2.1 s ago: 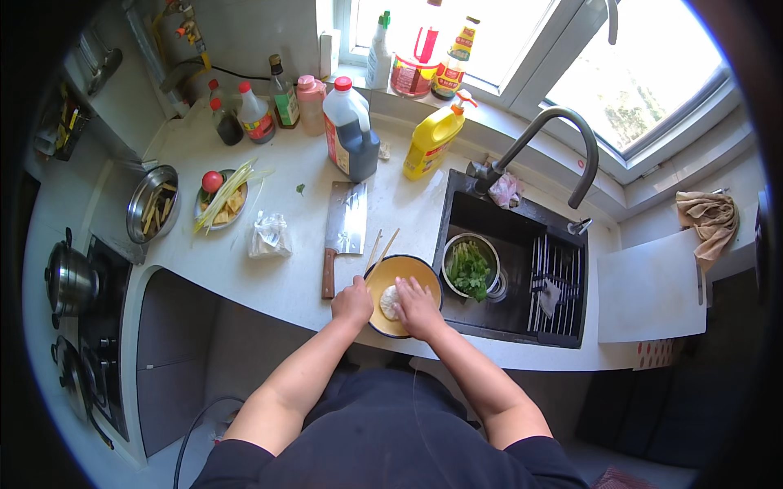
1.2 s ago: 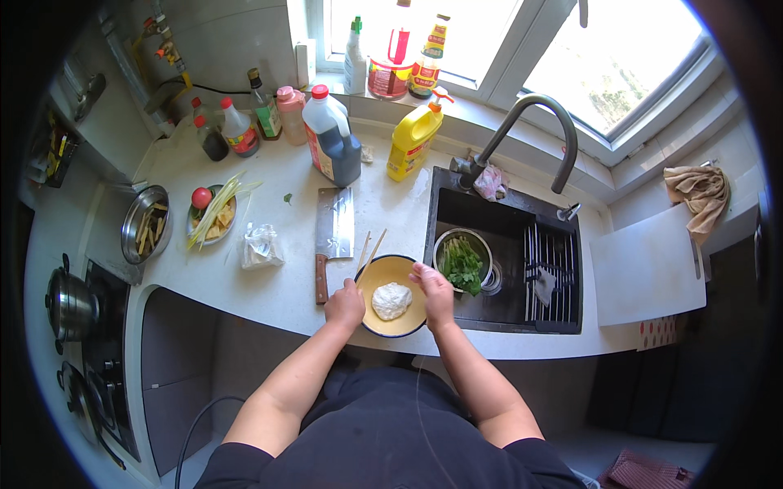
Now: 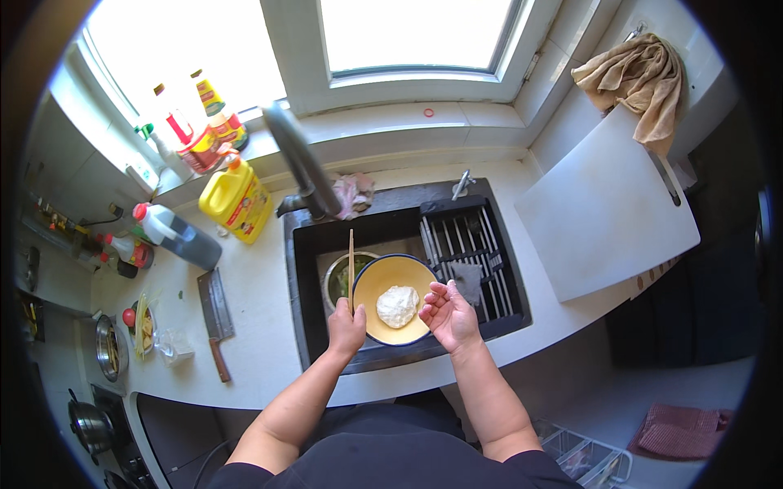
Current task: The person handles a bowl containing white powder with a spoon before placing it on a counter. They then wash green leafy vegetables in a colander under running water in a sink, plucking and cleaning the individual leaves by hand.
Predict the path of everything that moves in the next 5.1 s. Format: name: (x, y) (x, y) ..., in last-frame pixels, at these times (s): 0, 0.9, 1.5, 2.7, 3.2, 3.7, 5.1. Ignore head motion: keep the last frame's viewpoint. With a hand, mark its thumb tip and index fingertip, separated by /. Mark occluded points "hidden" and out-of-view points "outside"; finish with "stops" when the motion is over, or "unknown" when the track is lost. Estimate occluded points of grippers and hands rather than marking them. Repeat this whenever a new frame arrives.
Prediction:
yellow enamel bowl with blue rim: (395, 300) (436, 236) (438, 234) (431, 217) (432, 214) (425, 219) (396, 267)
pair of wooden chopsticks: (351, 271) (400, 209) (403, 207) (395, 200) (395, 199) (386, 201) (349, 261)
left hand: (362, 305)/(353, 308) (407, 252)/(399, 253) (410, 249)/(402, 251) (405, 235)/(398, 239) (406, 233)/(399, 237) (400, 238)/(392, 240) (368, 293)/(363, 297)
right hand: (454, 282)/(436, 287) (468, 194)/(465, 185) (474, 191)/(466, 178) stops

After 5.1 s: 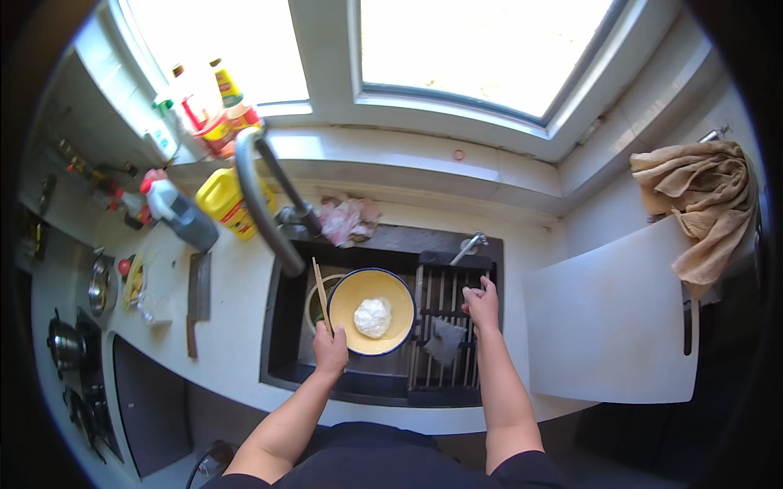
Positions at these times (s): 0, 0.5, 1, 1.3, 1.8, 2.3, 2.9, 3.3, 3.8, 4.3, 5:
yellow enamel bowl with blue rim: (372, 312) (254, 318) (235, 303) (223, 305) stops
pair of wooden chopsticks: (322, 297) (212, 317) (197, 300) (206, 288) (224, 285) (215, 289) (214, 300) stops
round steel colander bowl: (321, 306) (321, 306) (321, 306) (321, 306) (321, 306) (321, 306) (321, 306) (321, 306) (321, 306) (325, 326) (328, 328)
bunch of leafy greens: (318, 308) (318, 308) (318, 308) (318, 308) (318, 308) (318, 308) (318, 308) (318, 308) (318, 308) (324, 327) (310, 325)
left hand: (338, 326)/(333, 328) (236, 338)/(235, 340) (219, 317)/(218, 324) (210, 315)/(213, 316) (225, 309)/(226, 314) (227, 311)/(212, 293) (288, 266)/(284, 237) (274, 234)/(277, 209) (324, 342)/(328, 330) (330, 363)/(329, 364) (365, 292)/(365, 296)
right hand: (465, 289)/(480, 278) (310, 343)/(316, 337) (280, 337)/(287, 335) (288, 336)/(294, 335) (295, 331)/(300, 330) (308, 331)/(311, 331) (379, 307)/(363, 300) (374, 281)/(356, 272) (350, 276)/(347, 276) (353, 285)/(349, 284) (349, 301)/(353, 292)

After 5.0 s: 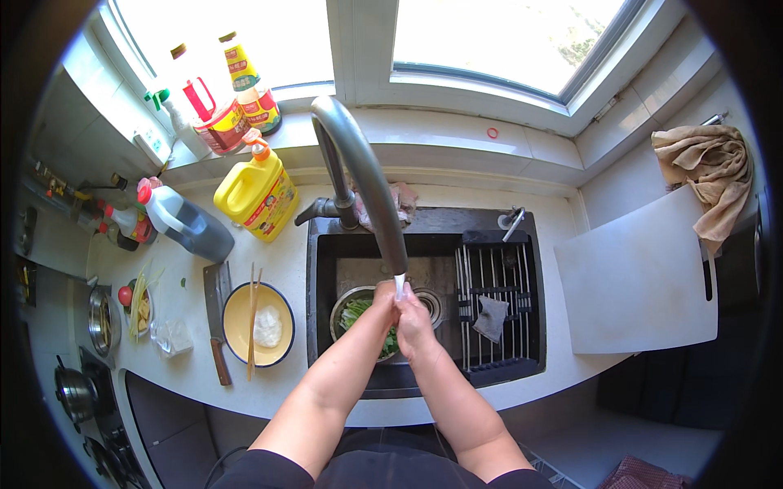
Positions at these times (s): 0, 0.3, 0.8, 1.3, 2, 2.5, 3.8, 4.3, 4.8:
left hand: (406, 281)/(407, 285) (403, 281)/(415, 290) (392, 275)/(414, 285) (400, 284)/(406, 297) (387, 286)/(402, 287) (383, 278)/(390, 295) (319, 217)/(290, 210) (374, 279)/(345, 266) (454, 267)/(443, 254)
right hand: (400, 293)/(398, 283) (403, 267)/(382, 284) (411, 285)/(400, 287) (394, 297)/(394, 304) (398, 296)/(393, 288) (386, 306)/(380, 305) (395, 288)/(392, 287) (433, 301)/(435, 291) (509, 216)/(509, 214)

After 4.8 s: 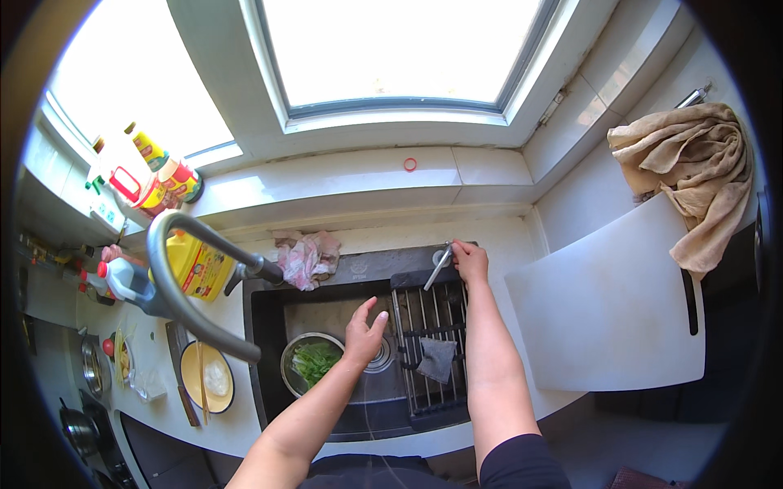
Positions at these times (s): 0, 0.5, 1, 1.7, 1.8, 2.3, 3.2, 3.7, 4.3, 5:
bunch of leafy greens: (316, 363) (316, 363) (316, 363) (316, 363) (316, 363) (316, 363) (326, 368) (330, 366) (326, 369) (339, 372)
left hand: (383, 315)/(373, 300) (397, 303)/(390, 289) (260, 309)/(236, 284) (279, 319)/(248, 302) (250, 297)/(220, 288) (291, 350)/(281, 346) (303, 357)/(309, 358) (302, 356)/(315, 354) (307, 355)/(313, 356) (323, 351)/(324, 354)
right hand: (453, 246)/(455, 242) (455, 247)/(448, 238) (383, 324)/(380, 320) (321, 327)/(319, 325) (318, 334)/(320, 329) (335, 345)/(338, 338) (317, 362)/(340, 341) (324, 359)/(340, 342) (318, 361)/(331, 343) (332, 363)/(336, 357)

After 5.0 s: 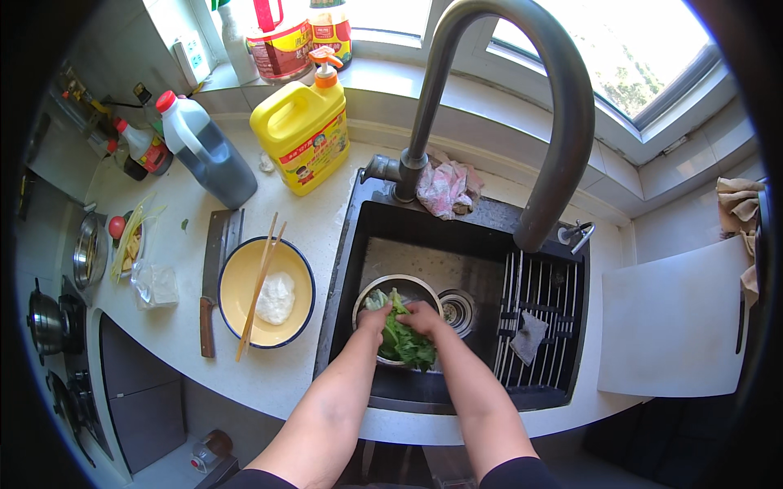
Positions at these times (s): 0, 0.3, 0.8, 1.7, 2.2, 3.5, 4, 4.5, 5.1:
right hand: (400, 319)/(403, 314) (392, 306)/(418, 296) (407, 315)/(410, 304) (389, 307)/(398, 301) (391, 317)/(400, 309) (422, 314)/(423, 302) (407, 321)/(420, 298) (425, 325)/(429, 310) (432, 316)/(435, 309)

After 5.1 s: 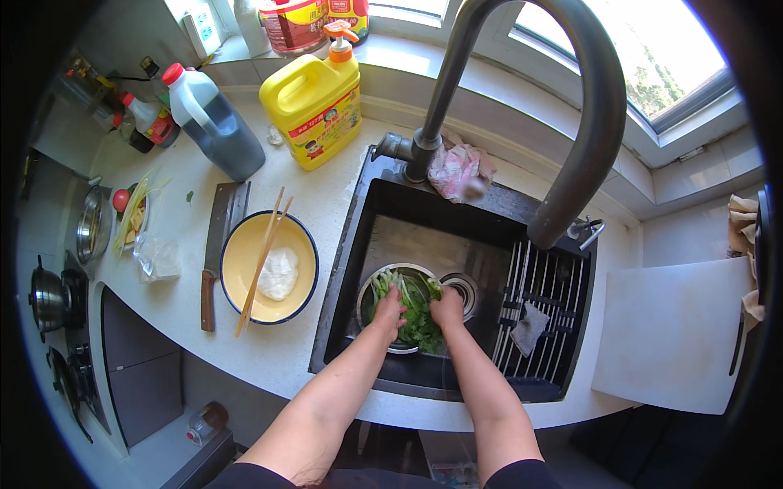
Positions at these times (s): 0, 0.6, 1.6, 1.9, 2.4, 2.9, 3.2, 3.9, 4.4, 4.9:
left hand: (394, 284)/(399, 292) (394, 295)/(398, 299) (392, 298)/(382, 304) (420, 287)/(386, 288) (394, 296)/(391, 286) (384, 305)/(386, 299) (395, 311)/(388, 308) (391, 297)/(382, 298) (389, 302)/(384, 303) (397, 303)/(387, 302)
right hand: (435, 298)/(438, 291) (440, 286)/(441, 288) (440, 275)/(440, 278) (447, 276)/(449, 277) (423, 297)/(432, 289) (434, 304)/(437, 296) (414, 305)/(413, 297) (420, 305)/(426, 299) (427, 296)/(427, 295) (422, 301)/(427, 293)

